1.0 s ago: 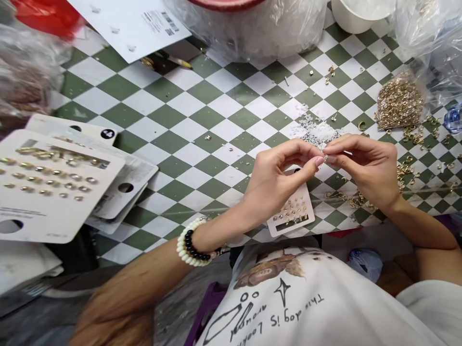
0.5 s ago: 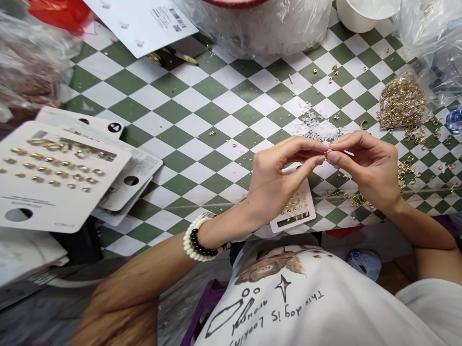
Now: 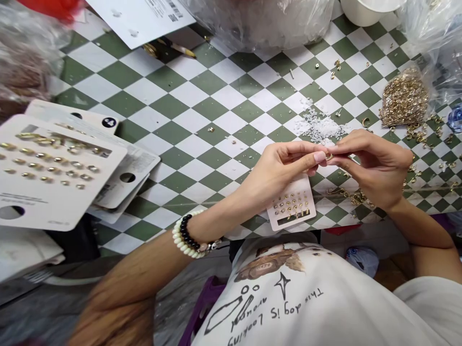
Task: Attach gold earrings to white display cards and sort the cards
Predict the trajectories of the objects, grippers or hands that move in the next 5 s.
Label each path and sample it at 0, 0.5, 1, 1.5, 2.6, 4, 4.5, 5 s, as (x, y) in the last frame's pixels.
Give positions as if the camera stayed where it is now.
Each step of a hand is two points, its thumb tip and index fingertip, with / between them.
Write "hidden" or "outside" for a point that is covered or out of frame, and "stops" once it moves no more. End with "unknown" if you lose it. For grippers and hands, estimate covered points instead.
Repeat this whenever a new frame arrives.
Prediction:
small gold hoop earring: (328, 156) (326, 157) (325, 160) (323, 163) (382, 150) hidden hidden hidden
white card of gold studs: (52, 173) (52, 173) (52, 173) (52, 173) (52, 173) hidden (171, 158) (187, 158)
stack of white earring cards: (126, 178) (126, 178) (126, 178) (126, 178) (126, 178) hidden (204, 182) (211, 182)
white card of large hoop earrings: (141, 13) (141, 13) (141, 13) (141, 13) (141, 13) (141, 13) outside hidden
left hand: (340, 156)/(336, 161) (330, 159)/(327, 164) (325, 163)/(321, 170) (325, 170)/(320, 172) (248, 187)/(235, 154) unknown
right hand: (327, 163)/(328, 153) (324, 157)/(325, 155) (323, 164)/(326, 163) (321, 168)/(325, 164) (388, 146)/(390, 138) (219, 117)/(152, 33) outside unknown

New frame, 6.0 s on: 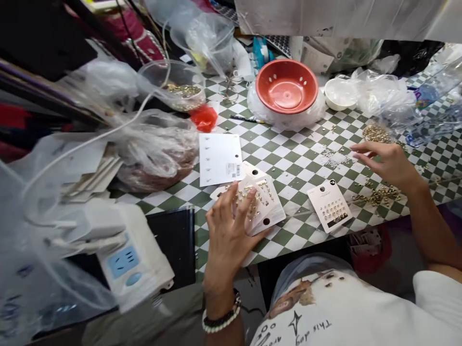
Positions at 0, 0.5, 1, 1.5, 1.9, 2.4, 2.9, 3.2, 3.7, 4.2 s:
white card of gold studs: (244, 200) (251, 193) (263, 192) stops
left hand: (269, 218)/(254, 187) (275, 208)/(266, 178) (324, 131)/(325, 127) (382, 144)/(393, 145) (364, 134)/(373, 132) (386, 148)/(394, 143) (390, 144)/(388, 148) (403, 141)/(402, 139) (401, 138)/(403, 140) (362, 146)/(389, 149)
right hand: (354, 157)/(348, 150) (410, 134)/(403, 128) (393, 123)/(385, 121) (403, 129)/(405, 136) (399, 143)/(393, 139) (412, 145)/(414, 151) (435, 152)/(437, 154) (434, 149)/(440, 154) (430, 145)/(432, 153) (429, 143)/(433, 154)

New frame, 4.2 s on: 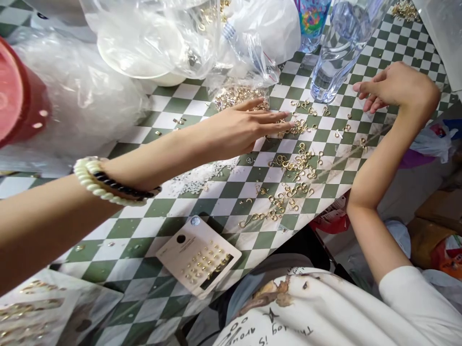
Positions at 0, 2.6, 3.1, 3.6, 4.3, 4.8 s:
small gold hoop earring: hidden hidden hidden (275, 152) (265, 144) (263, 134)
white card of gold studs: (32, 312) (32, 312) (32, 312) (32, 312) (32, 312) (16, 334)
left hand: (252, 133)/(295, 123) (271, 181)/(295, 167) (267, 166)/(281, 164) (279, 151)/(275, 160) (257, 138)/(267, 125) (97, 306)/outside

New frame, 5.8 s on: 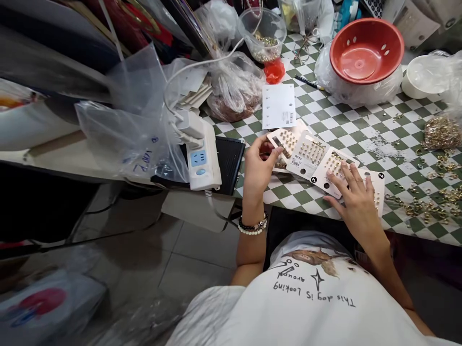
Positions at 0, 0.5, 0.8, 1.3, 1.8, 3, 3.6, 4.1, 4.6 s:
white card of gold studs: (332, 171) (334, 171) (333, 172) (335, 175) (334, 173) (327, 171) (317, 170) stops
grey-white earring card with price label: (308, 156) (308, 156) (308, 156) (308, 156) (308, 156) (301, 154) (292, 159) stops
white card of gold studs: (286, 142) (293, 142) (275, 151) (274, 155) stops
left hand: (284, 144)/(271, 133) (284, 162)/(281, 135) (256, 161)/(253, 140) (252, 182)/(267, 181) (266, 122)/(261, 114) (315, 189)/(334, 172) (368, 207)/(381, 186) stops
right hand: (326, 195)/(327, 174) (332, 193)/(329, 174) (329, 199)/(331, 174) (343, 200)/(352, 172) (334, 202)/(339, 173) (345, 209)/(360, 179) outside outside unknown

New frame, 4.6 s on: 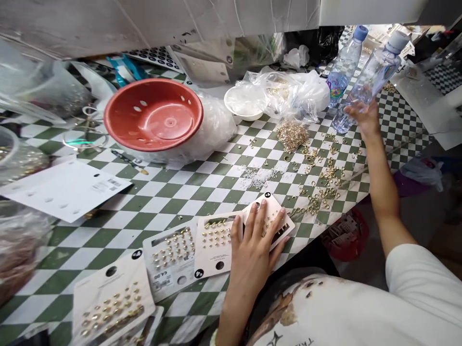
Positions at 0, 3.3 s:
left hand: (286, 235)/(284, 210) (452, 235)/outside

